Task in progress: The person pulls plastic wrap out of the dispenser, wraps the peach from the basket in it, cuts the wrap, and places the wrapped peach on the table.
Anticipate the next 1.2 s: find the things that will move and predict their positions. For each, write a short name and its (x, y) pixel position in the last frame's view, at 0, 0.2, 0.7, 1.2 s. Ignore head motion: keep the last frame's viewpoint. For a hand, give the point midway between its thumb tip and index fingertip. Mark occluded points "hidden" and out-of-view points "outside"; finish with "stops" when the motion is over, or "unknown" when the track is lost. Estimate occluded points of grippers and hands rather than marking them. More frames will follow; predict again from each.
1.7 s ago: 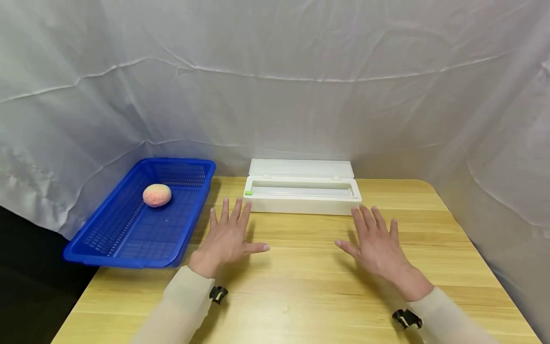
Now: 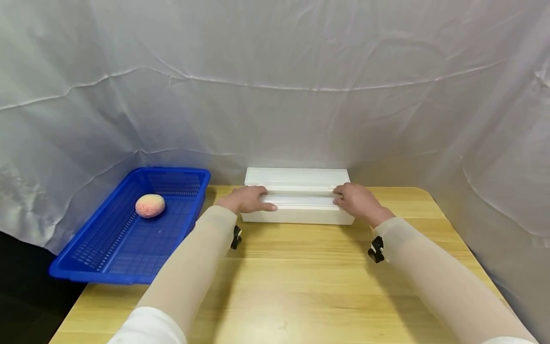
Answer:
clear plastic wrap sheet: (301, 199) (301, 197) (300, 192) (302, 185)
left hand: (274, 200) (269, 196) (263, 190) (262, 175)
right hand: (335, 197) (336, 197) (341, 191) (346, 177)

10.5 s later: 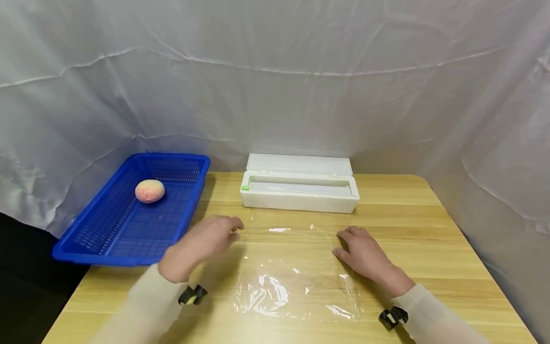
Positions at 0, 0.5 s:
left hand: (241, 230) (174, 177)

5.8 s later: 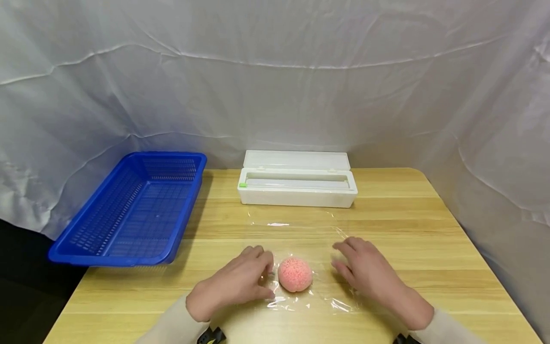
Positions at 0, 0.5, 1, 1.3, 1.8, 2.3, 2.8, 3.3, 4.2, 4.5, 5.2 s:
pink and yellow peach: (295, 274) (295, 274) (295, 274) (295, 274) (297, 273) (295, 262) (295, 257) (295, 254) (292, 248) (291, 246) (292, 240)
clear plastic wrap sheet: (297, 248) (296, 248) (298, 244) (298, 243) (299, 240) (299, 236) (300, 233) (302, 231) (300, 223) (294, 225) (295, 221)
left hand: (274, 287) (270, 310) (269, 298) (283, 285) (299, 274) (298, 258) (297, 250) (297, 246) (284, 236) (260, 239) (253, 208)
right hand: (334, 257) (327, 314) (332, 303) (332, 298) (332, 291) (333, 268) (347, 261) (350, 236) (299, 248) (296, 247) (295, 241)

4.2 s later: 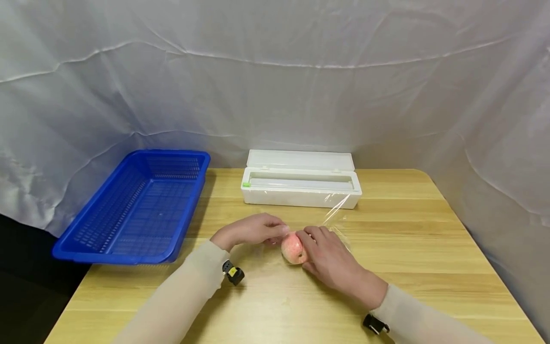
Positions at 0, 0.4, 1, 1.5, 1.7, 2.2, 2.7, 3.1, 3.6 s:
pink and yellow peach: (295, 248) (294, 247) (296, 240) (298, 239) (298, 236) (295, 229) (297, 224) (295, 221) hidden
clear plastic wrap sheet: (303, 224) (298, 226) (298, 222) (300, 218) (299, 216) (298, 213) (297, 211) (287, 215) hidden
left hand: (287, 237) (263, 239) (256, 208) (298, 242) (298, 238) (294, 230) (297, 223) (295, 222) unknown
right hand: (302, 249) (299, 248) (298, 242) (298, 241) (300, 237) (302, 232) (303, 222) (300, 220) unknown

